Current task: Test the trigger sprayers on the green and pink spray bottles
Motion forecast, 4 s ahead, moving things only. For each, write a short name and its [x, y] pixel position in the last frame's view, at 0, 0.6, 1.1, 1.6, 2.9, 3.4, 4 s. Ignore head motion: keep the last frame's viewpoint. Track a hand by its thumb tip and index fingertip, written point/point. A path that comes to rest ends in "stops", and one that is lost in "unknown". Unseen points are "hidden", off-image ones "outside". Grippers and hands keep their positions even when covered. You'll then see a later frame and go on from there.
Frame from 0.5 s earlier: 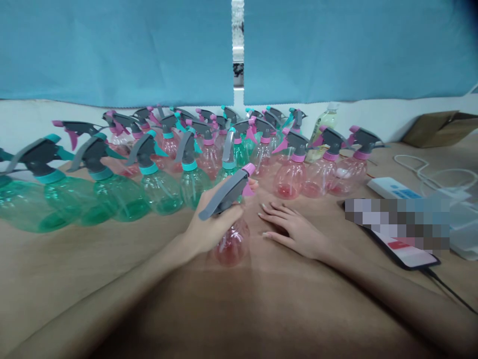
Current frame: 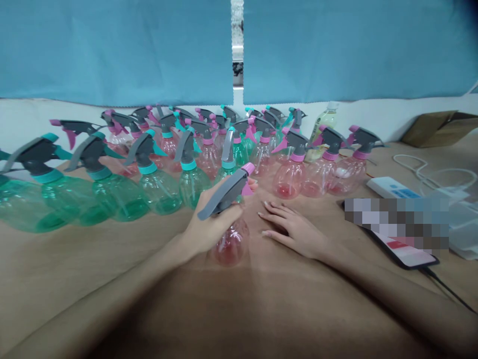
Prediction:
left hand: [240, 206]/[241, 201] [240, 206]/[245, 201] [241, 205]/[242, 202] [241, 205]/[240, 204] [238, 203]/[244, 198] [239, 203]/[246, 199] [241, 209]/[253, 171]

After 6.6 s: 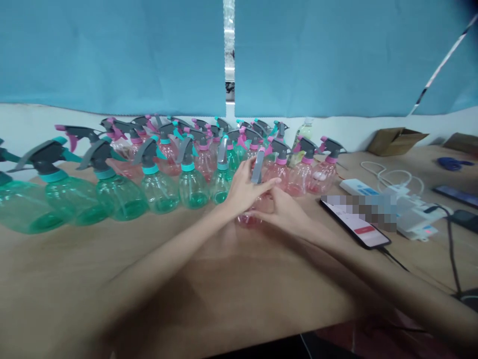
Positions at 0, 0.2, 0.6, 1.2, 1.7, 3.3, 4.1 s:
pink spray bottle with grey trigger head: [252, 194] [253, 189] [252, 178] [252, 174] stops
pink spray bottle with grey trigger head: [278, 168] [278, 168] [278, 168] [278, 168] [284, 166] [228, 210] [230, 203]
left hand: [276, 180]/[262, 160] [252, 190]/[245, 172] [226, 239]/[234, 227] [251, 231]/[256, 224] [265, 209]/[267, 205] [234, 198]/[242, 187] [236, 196]/[239, 196]
right hand: [250, 212]/[258, 191] [251, 202]/[257, 184] [247, 188]/[257, 174] [264, 182]/[267, 174] [271, 171]/[276, 162] [252, 238]/[245, 219] [252, 236]/[245, 218]

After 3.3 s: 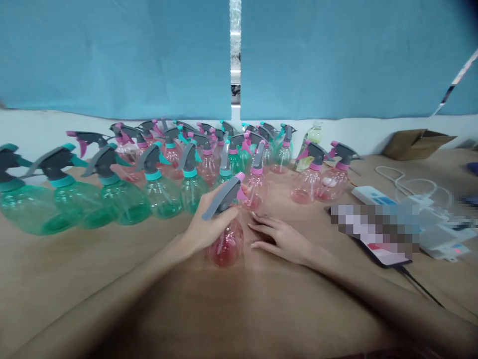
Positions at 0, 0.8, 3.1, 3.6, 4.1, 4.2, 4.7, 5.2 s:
left hand: [235, 208]/[244, 196] [237, 207]/[241, 206] [239, 209]/[242, 200] [239, 210]/[241, 209] stops
right hand: [255, 248]/[248, 227] [255, 247]/[248, 226] [259, 256]/[255, 226] stops

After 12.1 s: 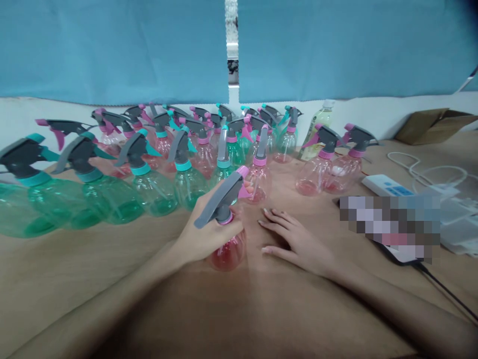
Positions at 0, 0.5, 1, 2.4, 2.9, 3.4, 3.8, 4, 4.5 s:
pink spray bottle with grey trigger head: [226, 228] [227, 229] hidden [291, 168] stops
pink spray bottle with grey trigger head: [316, 168] [316, 168] [316, 168] [316, 168] [316, 168] [315, 165] [317, 166] [334, 182] [305, 220]
left hand: [241, 217]/[247, 202] [239, 215]/[238, 210] unknown
right hand: [266, 253]/[259, 222] [265, 253]/[259, 223] [269, 259]/[263, 217] [285, 181]/[294, 163] [307, 176]/[309, 167] [318, 165]/[323, 154] [313, 164]/[320, 161] [328, 186]/[332, 166] [293, 249]/[294, 208]

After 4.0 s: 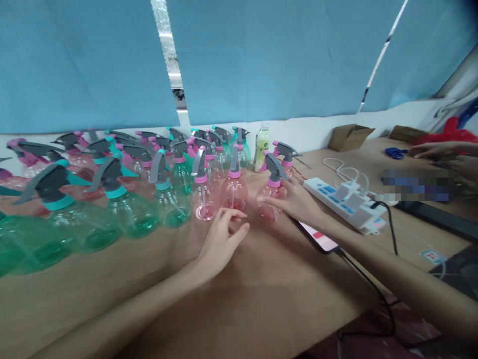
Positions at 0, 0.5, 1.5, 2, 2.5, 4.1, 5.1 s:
pink spray bottle with grey trigger head: [272, 193] [239, 235] [158, 253] [152, 258] [152, 258] [155, 257] [157, 256]
left hand: [246, 224]/[245, 219] [252, 217]/[242, 191] [164, 234]/[168, 222] [162, 235]/[159, 235] [161, 236]/[162, 234] [166, 234]/[162, 235] [166, 234]/[168, 234]
right hand: [263, 199]/[268, 181] [223, 266]/[228, 225] [204, 265]/[202, 238] [205, 264]/[201, 237] stops

